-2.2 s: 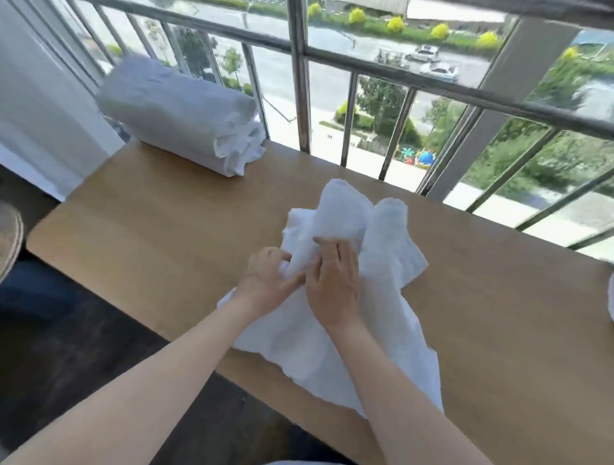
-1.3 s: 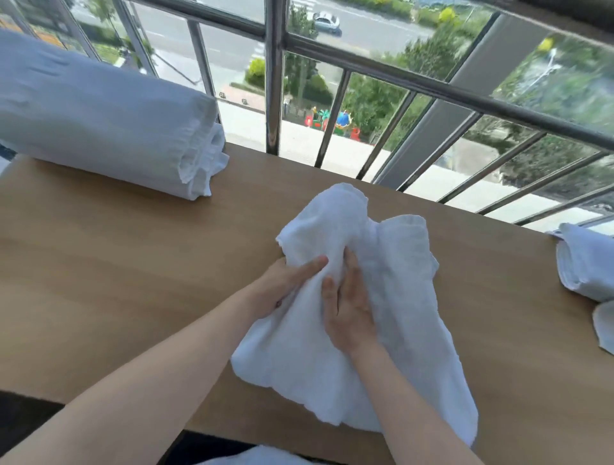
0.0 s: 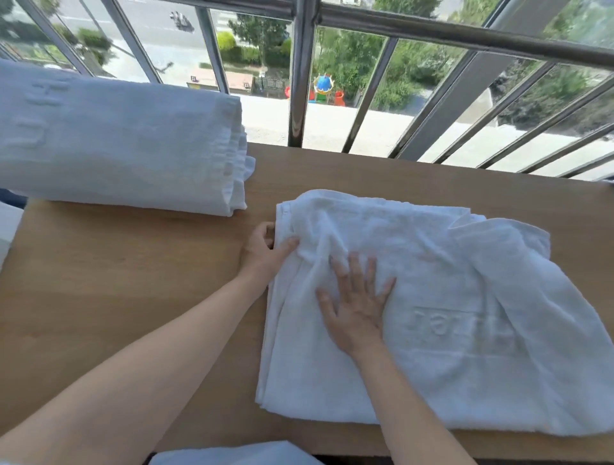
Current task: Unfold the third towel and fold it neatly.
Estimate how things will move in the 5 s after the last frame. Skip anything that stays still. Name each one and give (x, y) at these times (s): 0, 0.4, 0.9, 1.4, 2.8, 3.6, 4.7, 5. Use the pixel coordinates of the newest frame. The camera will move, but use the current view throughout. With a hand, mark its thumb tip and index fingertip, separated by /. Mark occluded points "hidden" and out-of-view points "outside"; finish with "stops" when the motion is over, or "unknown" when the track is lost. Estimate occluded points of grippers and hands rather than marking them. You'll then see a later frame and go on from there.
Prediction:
white hotel towel with embossed logo: (422, 316) (426, 318) (426, 319) (429, 320) (428, 335) (423, 328) (420, 301) (425, 311)
left hand: (299, 238)/(286, 232) (306, 224)/(296, 228) (302, 234)/(286, 233) (300, 243)/(277, 239) (274, 358)/(264, 364) (317, 339)/(315, 309) (337, 242)/(326, 209) (366, 306)/(352, 271)
right hand: (322, 290)/(336, 255) (313, 296)/(323, 261) (304, 300)/(317, 262) (311, 306)/(321, 268) (331, 350)/(346, 316) (340, 324)/(351, 290) (371, 300)/(383, 267) (381, 303)/(379, 272)

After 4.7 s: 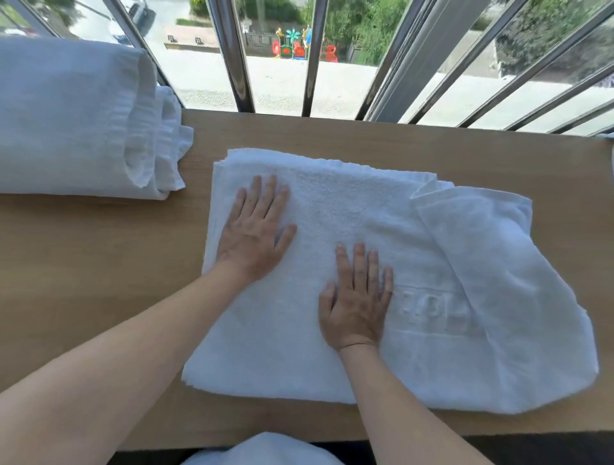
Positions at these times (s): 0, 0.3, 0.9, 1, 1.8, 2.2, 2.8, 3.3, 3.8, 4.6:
white hotel towel with embossed logo: (384, 283) (390, 292) (402, 305) (399, 302) (420, 301) (524, 296) (607, 300) (602, 302) (534, 292) (453, 295)
left hand: (290, 223)/(278, 184) (325, 291)/(310, 253) (480, 337)/(462, 293) (492, 330)/(467, 285) (541, 247)/(523, 192) (613, 217)/outside outside outside (605, 239)/(580, 208) (502, 296)/(488, 259)
right hand: (332, 283)/(345, 247) (340, 287)/(341, 253) (526, 319)/(510, 295) (546, 299)/(542, 281) (612, 305)/(606, 323) outside outside outside outside (597, 339)/outside

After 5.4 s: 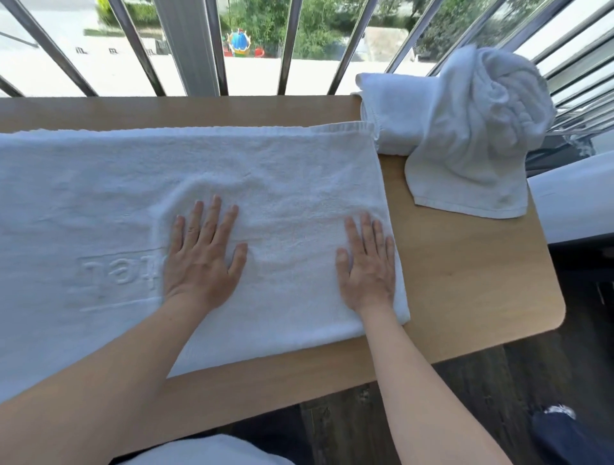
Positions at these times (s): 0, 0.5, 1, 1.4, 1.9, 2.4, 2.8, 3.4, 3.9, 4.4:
white hotel towel with embossed logo: (168, 254) (168, 251) (167, 251) (149, 255) (145, 257) (136, 251) (138, 254) (128, 257) (128, 256) (136, 253)
left hand: (239, 243)/(228, 204) (236, 243)/(227, 206) (234, 242)/(228, 206) (215, 261)/(224, 235) (50, 284)/(66, 245) outside (9, 272)/(7, 223) (10, 301)/outside outside (14, 193)/outside
right hand: (343, 248)/(353, 217) (264, 195)/(261, 162) (322, 154)/(337, 127) (227, 260)/(248, 230) (89, 271)/(114, 234) (83, 270)/(114, 231) (76, 273)/(115, 231) (80, 272)/(115, 231) stops

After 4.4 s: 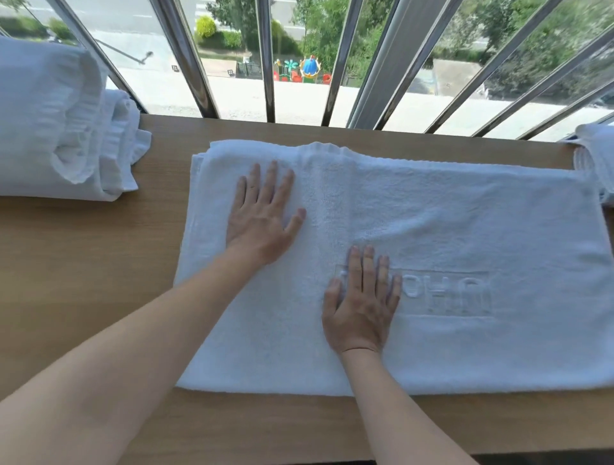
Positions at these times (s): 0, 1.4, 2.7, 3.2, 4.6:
white hotel towel with embossed logo: (393, 273) (420, 269) (508, 286) (441, 299) (297, 271)
left hand: (300, 206)/(284, 167) (547, 229)/(533, 192) outside/(589, 203) (501, 172)/(495, 182) (223, 180)/(203, 172)
right hand: (339, 280)/(361, 249) (568, 237)/(582, 212) (607, 331)/outside (505, 356)/(515, 359) (229, 296)/(233, 311)

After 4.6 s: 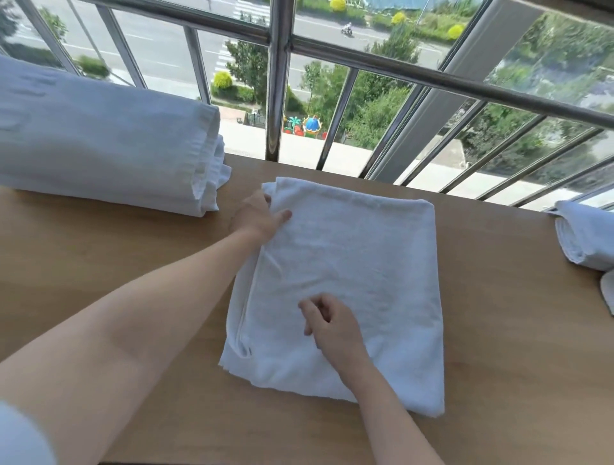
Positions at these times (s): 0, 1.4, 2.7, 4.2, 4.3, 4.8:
white hotel towel with embossed logo: (341, 292) (330, 285) (365, 307) (371, 279) (371, 277) (374, 282)
left hand: (290, 211)/(271, 203) (265, 265)/(251, 275) (322, 314)/(315, 272) (363, 301)/(348, 264) (363, 300)/(348, 264) (363, 312)/(360, 284)
right hand: (302, 301)/(301, 315) (367, 317)/(386, 287) (361, 329)/(382, 328) (412, 247)/(427, 225) (383, 282)/(395, 252) (365, 311)/(377, 281)

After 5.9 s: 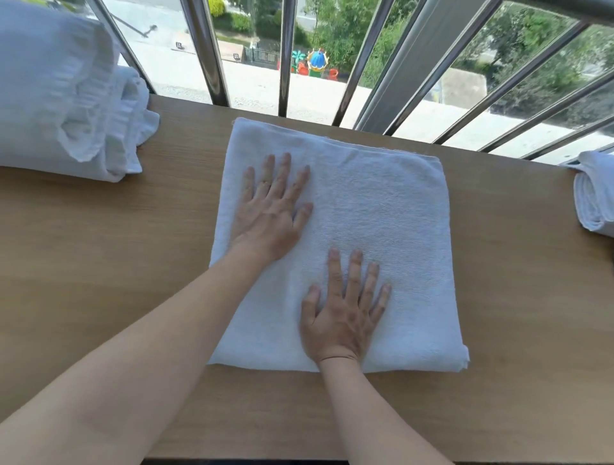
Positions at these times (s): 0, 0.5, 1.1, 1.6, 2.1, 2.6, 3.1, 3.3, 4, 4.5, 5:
white hotel towel with embossed logo: (336, 249) (336, 258) (328, 266) (329, 283) (324, 281) (344, 283) (359, 209) (350, 193) (343, 192) (346, 184) (347, 185)
left hand: (307, 200)/(302, 161) (289, 316)/(282, 269) (285, 328)/(277, 276) (274, 363)/(280, 315) (269, 379)/(280, 336) (249, 341)/(220, 289) (271, 119)/(236, 156) (268, 112)/(234, 144) (261, 122)/(238, 129) (338, 156)/(318, 122) (311, 145)/(285, 114)
right hand: (317, 288)/(340, 252) (319, 288)/(335, 254) (332, 327)/(353, 284) (385, 355)/(406, 319) (354, 375)/(356, 328) (394, 335)/(405, 294) (406, 167)/(416, 180) (377, 150)/(385, 154) (352, 126)/(364, 150) (360, 116)/(373, 132) (383, 163)/(395, 127)

